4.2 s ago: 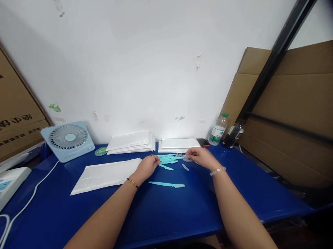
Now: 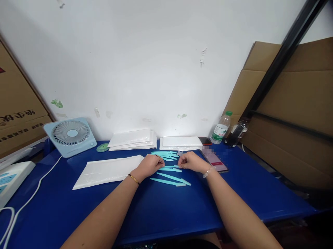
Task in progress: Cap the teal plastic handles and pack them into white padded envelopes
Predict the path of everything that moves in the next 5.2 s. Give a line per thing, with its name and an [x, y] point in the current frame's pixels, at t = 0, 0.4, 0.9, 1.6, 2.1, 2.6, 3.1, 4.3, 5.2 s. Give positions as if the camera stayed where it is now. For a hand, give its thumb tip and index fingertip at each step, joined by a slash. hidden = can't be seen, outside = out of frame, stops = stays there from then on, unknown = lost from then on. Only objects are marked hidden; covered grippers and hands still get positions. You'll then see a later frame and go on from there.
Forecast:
teal plastic handle: hidden hidden hidden hidden hidden [167, 157] [168, 162] [169, 167] hidden
left hand: [164, 163]/[163, 168] [160, 160]/[160, 161] [161, 159]/[159, 164] [160, 159]/[160, 164] [163, 161]/[165, 161] [162, 160]/[163, 157] [161, 161]/[160, 162] stops
right hand: [182, 164]/[180, 165] [197, 160]/[197, 160] [184, 165]/[183, 163] [180, 161]/[177, 162] [185, 157]/[183, 157] [188, 156]/[189, 157] [181, 159]/[181, 160] [179, 160]/[179, 160] [180, 161]/[180, 164]

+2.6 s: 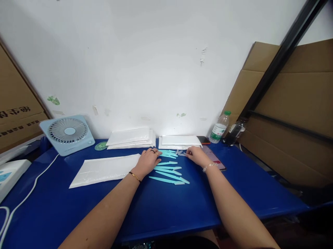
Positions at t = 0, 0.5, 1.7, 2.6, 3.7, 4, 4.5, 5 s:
teal plastic handle: [165, 156] [166, 160] [168, 166] hidden hidden hidden hidden hidden
teal plastic handle: hidden hidden [166, 151] [166, 151] [166, 161] [166, 160] [165, 155] [167, 154]
left hand: [160, 159]/[162, 156] [160, 160]/[159, 161] [160, 160]/[160, 161] [158, 160]/[159, 162] [159, 160]/[158, 162] [159, 160]/[158, 162] [158, 157]/[157, 158] [161, 156]/[159, 158]
right hand: [187, 155]/[187, 156] [180, 158]/[180, 159] [178, 159]/[177, 159] [178, 160]/[179, 162] [182, 154]/[182, 153] [179, 157]/[178, 157] [180, 148]/[181, 149] [175, 150]/[177, 152]

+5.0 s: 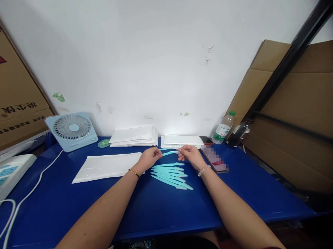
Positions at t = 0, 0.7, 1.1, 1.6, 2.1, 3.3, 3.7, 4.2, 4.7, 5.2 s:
bundle of teal plastic handles: hidden hidden hidden hidden hidden hidden [170, 175] [169, 171] [172, 166] [175, 158]
teal plastic handle: [169, 153] [170, 153] [170, 153] [169, 156] [166, 161] [166, 161] [166, 161] hidden hidden hidden
teal plastic handle: [165, 149] [165, 149] [165, 149] [165, 149] [165, 150] [169, 157] [169, 158] hidden hidden hidden
clear plastic cap: [178, 151] [178, 150] [179, 148] [177, 153] [173, 161] [173, 161] hidden hidden hidden hidden
left hand: [163, 155]/[161, 157] [164, 155]/[162, 157] [164, 155]/[161, 157] [165, 157]/[162, 159] [158, 155]/[160, 154] [155, 156]/[158, 158] [160, 158]/[161, 157] [164, 175]/[164, 170] [169, 168]/[168, 166] [179, 168]/[176, 169]
right hand: [178, 150]/[180, 152] [179, 148]/[181, 152] [182, 147]/[184, 151] [177, 151]/[180, 154] [182, 154]/[180, 155] [184, 157]/[183, 157] [179, 160]/[178, 157] [176, 176]/[172, 171] [176, 169]/[173, 163] [184, 162]/[174, 141]

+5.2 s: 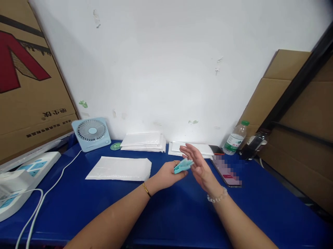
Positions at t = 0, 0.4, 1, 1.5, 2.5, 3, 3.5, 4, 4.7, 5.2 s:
white padded envelope: [121, 169] [121, 169] [149, 158] [152, 176] [163, 155] [161, 159] [191, 146] stops
white padded envelope: [142, 139] [142, 139] [142, 139] [142, 139] [142, 139] [142, 139] [142, 139] [142, 139] [155, 152] [133, 131]
bundle of teal plastic handles: [183, 166] [193, 168] [203, 154] [174, 120] hidden hidden hidden hidden hidden hidden
left hand: [186, 176]/[183, 177] [176, 202]/[183, 172] [157, 163]/[161, 144] [149, 162]/[171, 151] [161, 155]/[172, 152] [167, 156]/[178, 160] [153, 149]/[156, 151] [146, 144]/[151, 147] [161, 148]/[160, 143] [144, 137]/[140, 128]
right hand: [191, 170]/[182, 148] [188, 162]/[186, 168] [198, 143]/[198, 147] [169, 107]/[164, 117] [173, 124]/[172, 120] [189, 135]/[185, 133] [193, 141]/[196, 138] [159, 144]/[157, 141] [172, 182]/[172, 155] [170, 177]/[168, 163]

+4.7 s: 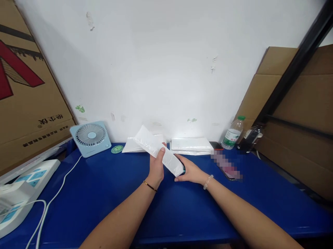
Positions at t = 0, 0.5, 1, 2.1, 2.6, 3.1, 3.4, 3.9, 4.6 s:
white padded envelope: [159, 151] [138, 133] [136, 159] [140, 164] stops
bundle of teal plastic handles: hidden [165, 169] [165, 181] [181, 177] hidden hidden hidden hidden hidden
teal plastic handle: hidden hidden hidden hidden [179, 169] [178, 157] [176, 156] hidden hidden
teal plastic handle: hidden hidden hidden hidden hidden hidden [175, 179] [179, 158] hidden
left hand: [164, 148]/[162, 143] [148, 138]/[143, 129] [151, 165]/[146, 149] [179, 160]/[179, 161] [179, 172]/[174, 170] [181, 159]/[177, 157] [183, 175]/[177, 173] [178, 161]/[174, 163] [180, 169]/[178, 169]
right hand: [177, 180]/[174, 154] [174, 175]/[171, 162] [178, 186]/[171, 171] [189, 160]/[188, 161] [187, 162]/[187, 164] [193, 156]/[193, 158] [188, 164]/[188, 165] [193, 156]/[195, 159] [189, 169]/[191, 169]

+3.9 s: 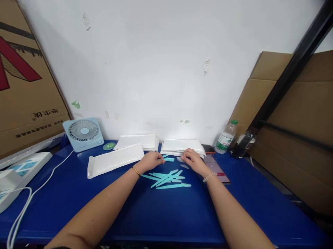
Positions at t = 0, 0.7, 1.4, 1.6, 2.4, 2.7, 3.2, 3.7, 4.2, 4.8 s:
teal plastic handle: hidden [170, 169] [163, 161] hidden hidden hidden hidden hidden hidden hidden
teal plastic handle: hidden hidden hidden hidden [168, 176] [168, 171] [163, 164] hidden hidden hidden
teal plastic handle: hidden hidden hidden hidden hidden [167, 179] [167, 179] [164, 174] [171, 165] [168, 164]
teal plastic handle: hidden hidden [156, 179] [156, 179] [156, 179] [156, 179] [156, 179] [156, 179] [156, 179] [167, 172]
left hand: [165, 161]/[162, 164] [166, 169]/[165, 170] [159, 162]/[161, 158] [161, 161]/[162, 157] [162, 160]/[162, 159] [166, 174]/[166, 171] [161, 163]/[163, 158] [168, 165]/[167, 162] [168, 164]/[166, 165] [163, 175]/[161, 174]
right hand: [181, 157]/[183, 161] [175, 171]/[177, 171] [181, 177]/[181, 174] [182, 175]/[181, 174] [181, 172]/[180, 170] [179, 174]/[179, 174] [183, 164]/[182, 165] [179, 176]/[178, 176] [182, 165]/[180, 167] [174, 172]/[174, 171]

